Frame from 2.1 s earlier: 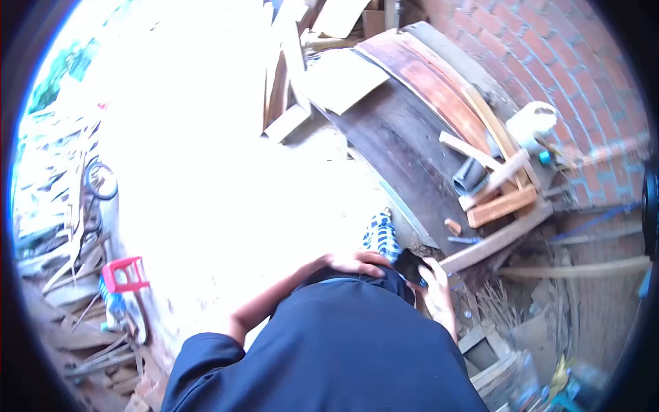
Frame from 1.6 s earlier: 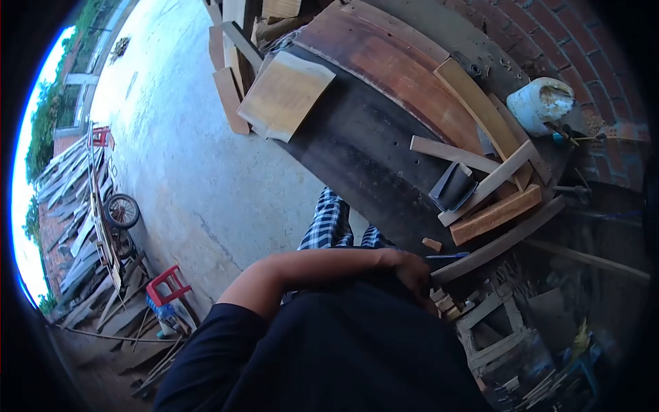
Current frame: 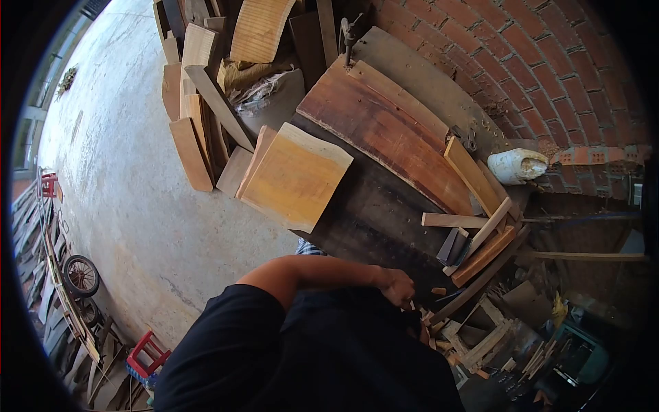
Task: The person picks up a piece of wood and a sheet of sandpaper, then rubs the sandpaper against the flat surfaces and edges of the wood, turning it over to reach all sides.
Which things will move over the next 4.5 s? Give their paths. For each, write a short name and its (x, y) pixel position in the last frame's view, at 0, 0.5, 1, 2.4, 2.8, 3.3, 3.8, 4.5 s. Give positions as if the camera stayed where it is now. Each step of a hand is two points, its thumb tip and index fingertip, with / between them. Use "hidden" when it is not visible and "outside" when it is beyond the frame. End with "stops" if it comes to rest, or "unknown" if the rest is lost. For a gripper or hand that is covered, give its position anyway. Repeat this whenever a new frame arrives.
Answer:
dark folded sandpaper sheet: (453, 247) (453, 247) (453, 247) (453, 247) (453, 247) (453, 247) (446, 246) (434, 244)
left hand: (410, 309)/(397, 302) (409, 316)/(407, 305) (410, 315)/(410, 304) (377, 311)/(378, 304) (385, 294)/(380, 289) (338, 285)/(336, 284) (384, 288)/(384, 282) (262, 191)/(239, 175)

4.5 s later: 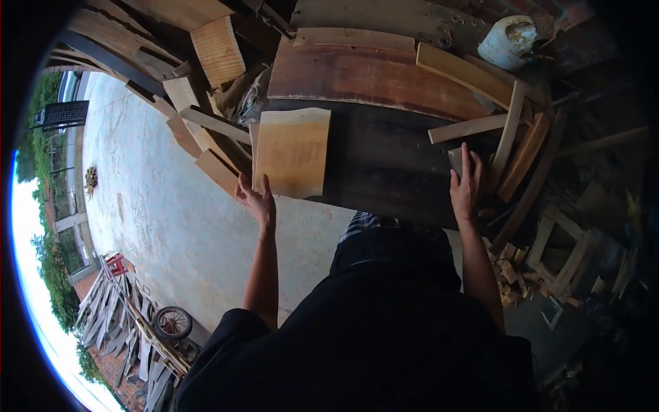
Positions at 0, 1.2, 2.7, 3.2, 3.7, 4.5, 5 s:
yellow wooden board: (292, 152) (326, 166) (393, 169) stops
dark folded sandpaper sheet: (458, 161) (418, 174) (438, 172) (451, 170) (434, 169) (441, 185) (404, 186)
grey folded sandpaper sheet: hidden hidden hidden (449, 187) (432, 191) (417, 200) (406, 207)
small wooden sanding block: hidden (417, 161) (430, 161) (446, 179) (464, 172) (437, 175) hidden
left hand: (265, 177)/(243, 172) (325, 195)/(326, 192) (411, 155)/(443, 154) (433, 171)/(454, 171) (425, 170)/(437, 171) (427, 178)/(449, 181) (400, 184)/(409, 186)
right hand: (451, 172)/(464, 145) (410, 181)/(432, 163) (450, 194)/(464, 165) (465, 188)/(472, 175) (465, 183)/(464, 171) (435, 201)/(453, 172) (420, 198)/(422, 173)

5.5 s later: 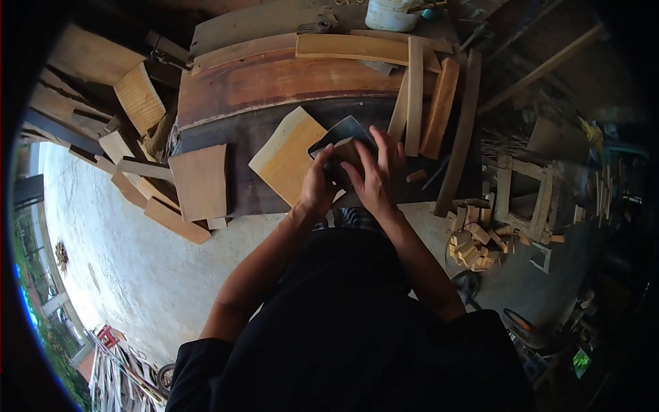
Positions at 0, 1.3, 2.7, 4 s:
yellow wooden board: (291, 158) (291, 158) (300, 167) (292, 183)
dark folded sandpaper sheet: (340, 138) (364, 99) (356, 105) (272, 135)
grey folded sandpaper sheet: (345, 161) (401, 107) (376, 133) (381, 82)
left hand: (330, 147)/(346, 148) (365, 104)/(357, 101) (272, 176)/(260, 152) (291, 208)/(298, 217)
right hand: (349, 165)/(354, 148) (413, 111)/(405, 110) (364, 142)/(379, 136) (269, 165)/(264, 151)

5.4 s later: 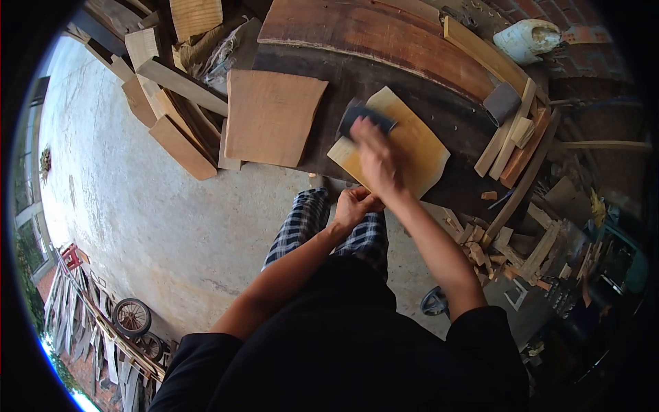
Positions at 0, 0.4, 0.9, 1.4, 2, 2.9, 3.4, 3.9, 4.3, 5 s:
yellow wooden board: (396, 146) (397, 144) (394, 139) (385, 173) (384, 177) (386, 176) (316, 156) (268, 116) stops
dark folded sandpaper sheet: (364, 122) (355, 138) (412, 153) (441, 174) (424, 165) (453, 200) (458, 187) (338, 153) (304, 147) (324, 93)
left hand: (381, 193)/(382, 197) (381, 193)/(382, 196) (375, 145)/(369, 117) (390, 155)/(389, 121) (396, 151)/(394, 121) (361, 187)/(332, 184) (284, 201)/(286, 193) (226, 120)/(214, 108) (280, 83)/(280, 61) (278, 80)/(276, 61)
right hand: (369, 137)/(363, 120) (365, 151)/(356, 136) (403, 176)/(405, 153) (428, 189)/(436, 172) (417, 177)/(418, 159) (442, 215)/(447, 197) (443, 209)/(448, 192) (322, 169)/(331, 148) (296, 155)/(308, 138) (310, 114)/(319, 92)

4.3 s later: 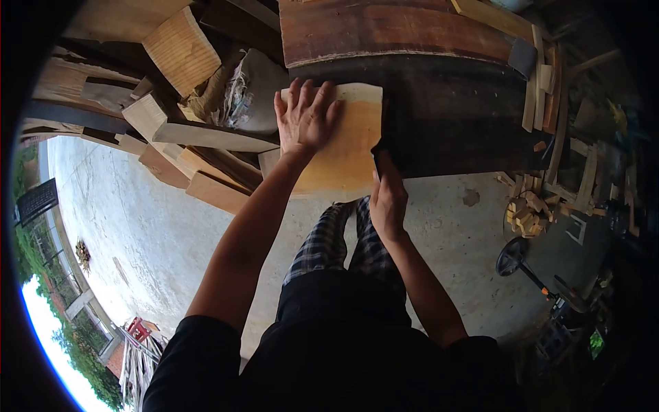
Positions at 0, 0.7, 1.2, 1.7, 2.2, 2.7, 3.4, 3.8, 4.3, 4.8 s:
dark folded sandpaper sheet: (382, 158) (384, 101) (382, 112) (387, 93) (386, 88) (393, 90) (388, 92) (391, 106) (387, 90) (386, 81)
left hand: (334, 102)/(324, 80) (331, 100)/(320, 81) (331, 101)/(319, 83) (329, 95)/(310, 83) (337, 91)/(325, 79) stops
right hand: (378, 168)/(384, 148) (378, 124)/(380, 100) (379, 129)/(380, 111) (384, 102)/(386, 106) (379, 100)/(381, 84) (380, 106)/(382, 89) (381, 112)/(381, 88) (383, 122)/(383, 98) (379, 115)/(378, 92) (381, 107)/(380, 82)

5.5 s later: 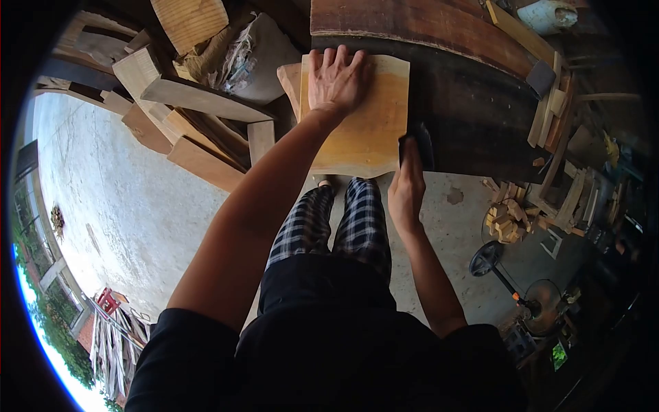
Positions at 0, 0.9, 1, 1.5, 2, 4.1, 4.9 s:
yellow wooden board: (356, 116) (355, 117) (354, 117) (357, 125) (362, 136) stops
dark folded sandpaper sheet: (415, 147) (430, 140) (407, 144) (414, 149) (429, 137) (429, 137) (410, 98)
left hand: (367, 65)/(360, 56) (374, 77)/(370, 53) (387, 119)/(388, 88) unknown
right hand: (400, 161)/(408, 135) (412, 162)/(418, 146) (395, 157)/(404, 136) (402, 165)/(409, 139) (459, 150)/(477, 102) (586, 230)/(575, 163) (395, 117)/(407, 107)

